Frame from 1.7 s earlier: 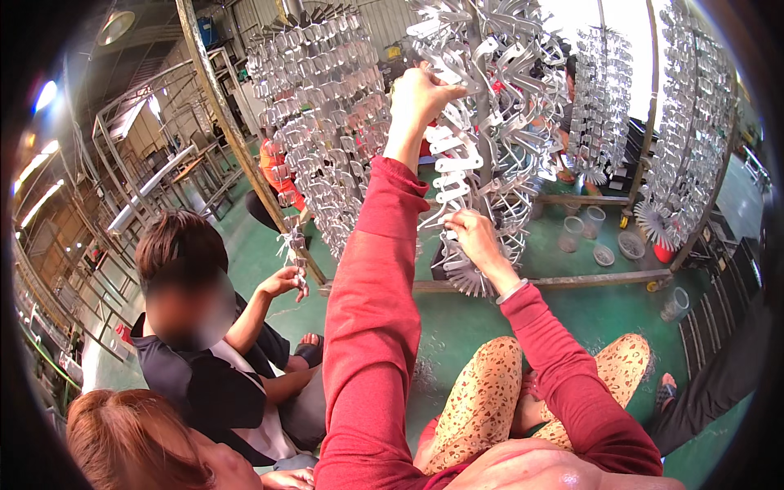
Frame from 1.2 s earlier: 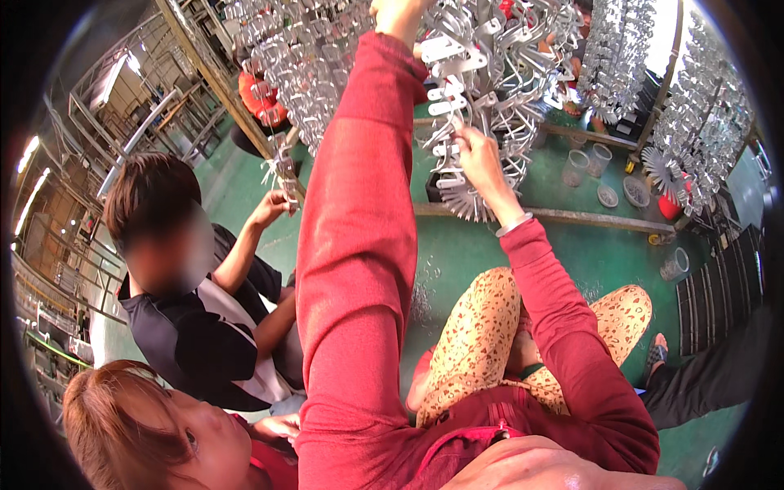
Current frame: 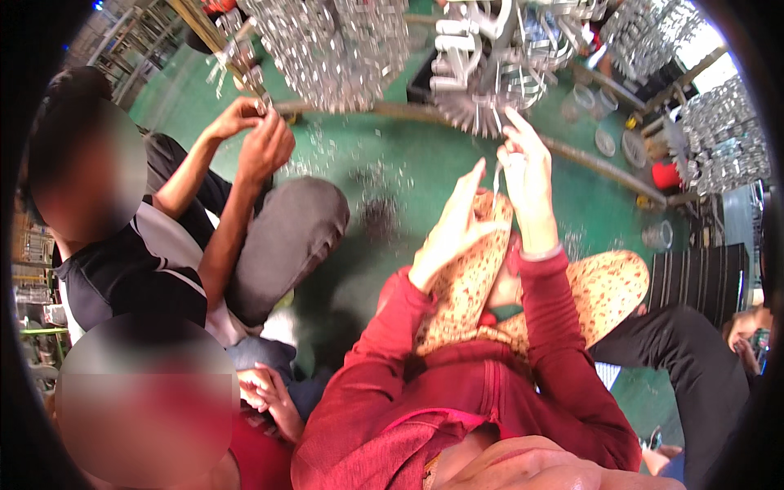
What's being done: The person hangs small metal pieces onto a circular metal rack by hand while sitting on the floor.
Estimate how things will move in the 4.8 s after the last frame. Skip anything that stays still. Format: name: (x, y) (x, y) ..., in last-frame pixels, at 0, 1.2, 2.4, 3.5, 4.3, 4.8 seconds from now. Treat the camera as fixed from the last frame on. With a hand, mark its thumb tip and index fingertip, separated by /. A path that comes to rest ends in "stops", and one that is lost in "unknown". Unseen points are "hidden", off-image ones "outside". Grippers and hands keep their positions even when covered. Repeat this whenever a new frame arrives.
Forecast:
circular metal rack loaded with bent brackets: (502, 49) (502, 49) (502, 49) (509, 26) (526, 3) outside
bent silver metal bracket: (497, 178) (427, 232) (447, 170) (451, 131) (470, 126) (434, 161)
left hand: (502, 225)/(483, 164) (409, 226)/(409, 220) (438, 172)/(431, 165) (449, 113)/(450, 111) (469, 99)/(467, 94) (434, 30)/(421, 13)
right hand: (514, 130)/(511, 109) (434, 199)/(430, 202) (456, 166)/(450, 161) (489, 77)/(497, 68) (475, 90)/(479, 88) (474, 93)/(468, 85)

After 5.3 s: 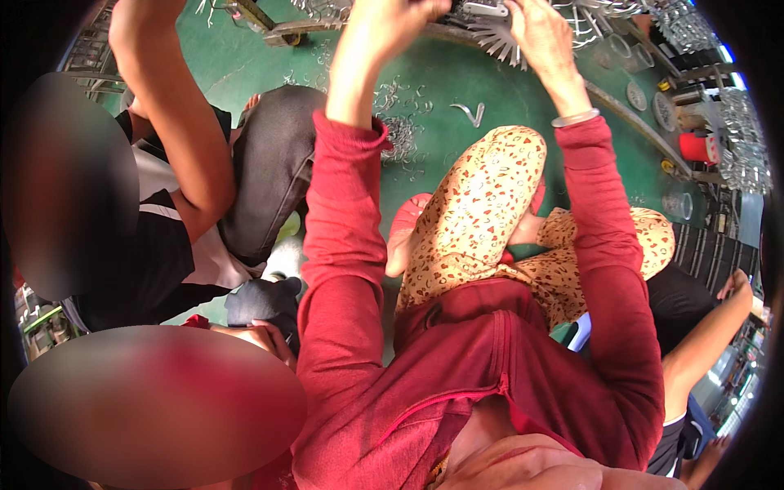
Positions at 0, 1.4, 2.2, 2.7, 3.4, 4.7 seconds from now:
circular metal rack loaded with bent brackets: (521, 18) (537, 26) (537, 26) (537, 26) outside outside
bent silver metal bracket: (470, 115) (466, 103) (495, 111) (500, 95) (480, 62) (481, 34)
left hand: (450, 5)/outside (453, 110)/(460, 108) (469, 86)/(479, 89) (485, 71)/(491, 63) (489, 50)/(492, 43) (488, 39)/(481, 20)
right hand: (521, 8)/(518, 0) (484, 90)/(479, 78) (491, 76)/(488, 73) (500, 67)/(494, 56) (529, 3)/outside (512, 18)/(508, 8)

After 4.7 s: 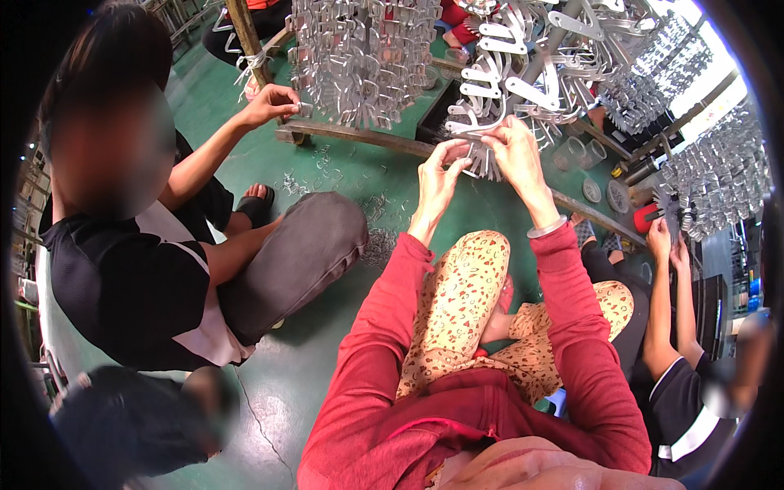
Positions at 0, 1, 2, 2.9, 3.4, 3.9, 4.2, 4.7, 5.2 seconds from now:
circular metal rack loaded with bent brackets: (527, 73) (546, 47) (527, 111) (523, 70) (525, 48) (547, 35) (564, 19) (568, 24) (522, 94)
bent silver metal bracket: (466, 159) (473, 124) (454, 167) (477, 116) hidden hidden hidden hidden hidden
left hand: (466, 160)/(462, 143) (466, 148)/(462, 137) (467, 126)/(465, 114) (480, 119)/(471, 111) (465, 108)/(449, 102) (486, 108)/(468, 101) (501, 108)/(484, 101) (438, 120)/(431, 122) (427, 145)/(443, 158)
right hand: (487, 140)/(485, 131) (520, 81)/(522, 66) (515, 63)/(506, 47) (420, 163)/(451, 147) (437, 159)/(441, 149) (462, 170)/(464, 153) (476, 180)/(474, 160) (478, 171)/(478, 161) (484, 170)/(483, 157)

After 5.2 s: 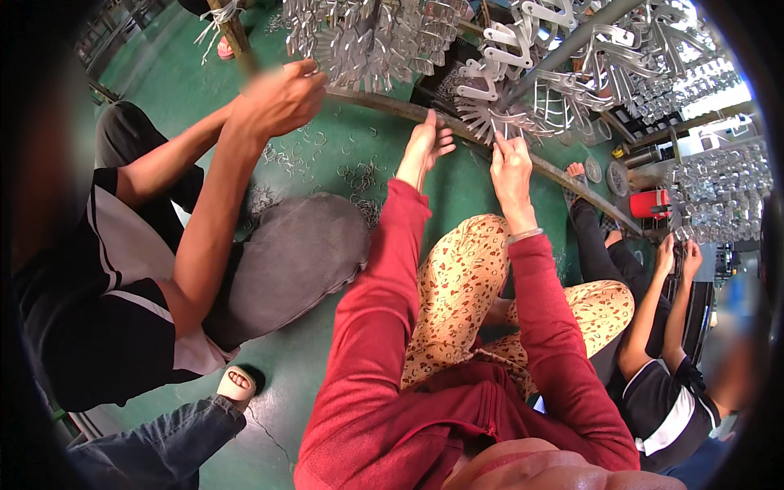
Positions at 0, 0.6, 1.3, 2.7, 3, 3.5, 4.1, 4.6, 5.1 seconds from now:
circular metal rack loaded with bent brackets: (545, 67) (542, 94) (561, 106) hidden hidden hidden (510, 139) (515, 111) (523, 118)
small wire ring clips: hidden hidden hidden (375, 216) (379, 213) (365, 219) (449, 219) (485, 196) (525, 176)
left hand: (433, 110)/(448, 125) (464, 115)/(482, 118) (503, 154)/(507, 140) (379, 217)/(378, 214) (377, 222)/(378, 220) (368, 213)/(367, 210) (443, 220)/(445, 220) (484, 197)/(484, 195) (523, 170)/(525, 167)
right hand: (499, 147)/(499, 133) (515, 158)/(518, 150) (533, 169)/(536, 162) (530, 157)/(532, 154) (528, 154)/(530, 154) (532, 157)/(533, 154) (526, 165)/(525, 156) (520, 157)/(522, 151) (536, 173)/(535, 166)

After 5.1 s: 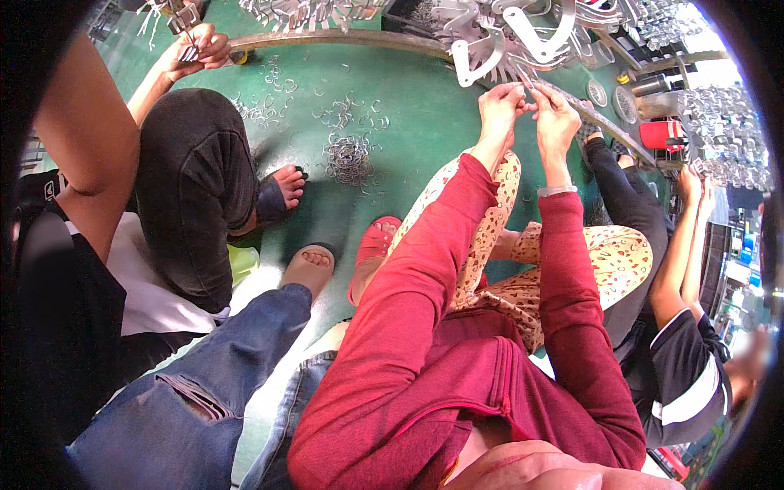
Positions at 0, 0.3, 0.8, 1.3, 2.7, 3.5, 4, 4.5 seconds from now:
circular metal rack loaded with bent brackets: (514, 31) (521, 29) (508, 21) (505, 22) (514, 20) outside hidden hidden
small wire ring clips: (524, 96) (529, 97) (518, 99) (485, 76) hidden hidden hidden hidden
left hand: (521, 89)/(523, 85) (523, 90)/(527, 87) (521, 98)/(525, 98) (475, 69)/(481, 69) (495, 73)/(497, 74) (436, 71)/(444, 70) (452, 47)/(447, 47) (458, 54)/(442, 47)
right hand: (536, 91)/(535, 83) (538, 91)/(536, 83) (521, 97)/(529, 94) (511, 76)/(515, 76) (517, 75)/(520, 76) (510, 71)/(515, 64) (545, 44)/(562, 13) (559, 39)/(568, 15)

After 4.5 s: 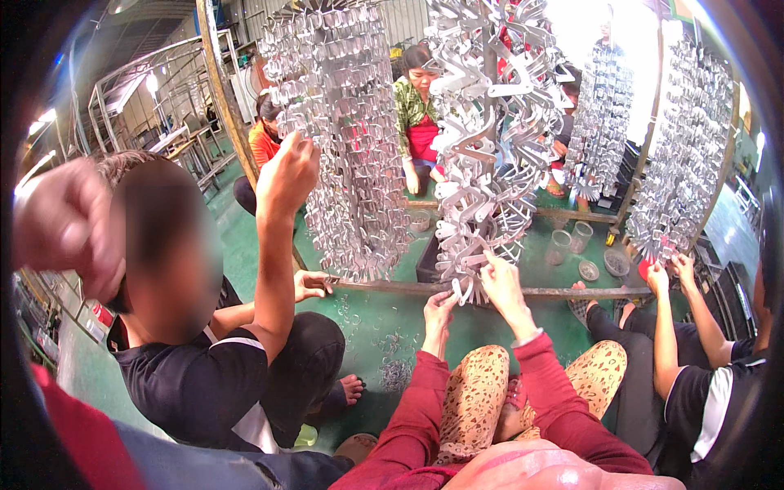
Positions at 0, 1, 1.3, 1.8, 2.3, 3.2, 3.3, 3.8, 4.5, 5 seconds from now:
circular metal rack loaded with bent brackets: (490, 141) (498, 129) (498, 136) (495, 145) (498, 142) (484, 178) (482, 176) (473, 174) (485, 143) (486, 162)
bent silver metal bracket: hidden (487, 94) (480, 92) (461, 90) (469, 92) hidden hidden hidden hidden hidden
left hand: (449, 295)/(441, 292) (476, 151)/(468, 144) (473, 155)/(467, 146) (477, 162)/(476, 143) (495, 174)/(492, 153) (456, 209)/(458, 219) (464, 215)/(459, 218) (464, 230)/(456, 227) (447, 234)/(432, 239) (469, 221)/(451, 223)
right hand: (486, 266)/(487, 247) (516, 93)/(516, 86) (506, 97)/(508, 81) (485, 95)/(481, 87) (483, 107)/(489, 96) (473, 108)/(487, 100) (475, 115)/(483, 98) (474, 134)/(457, 109) (472, 188)/(466, 155) (484, 177)/(473, 148)

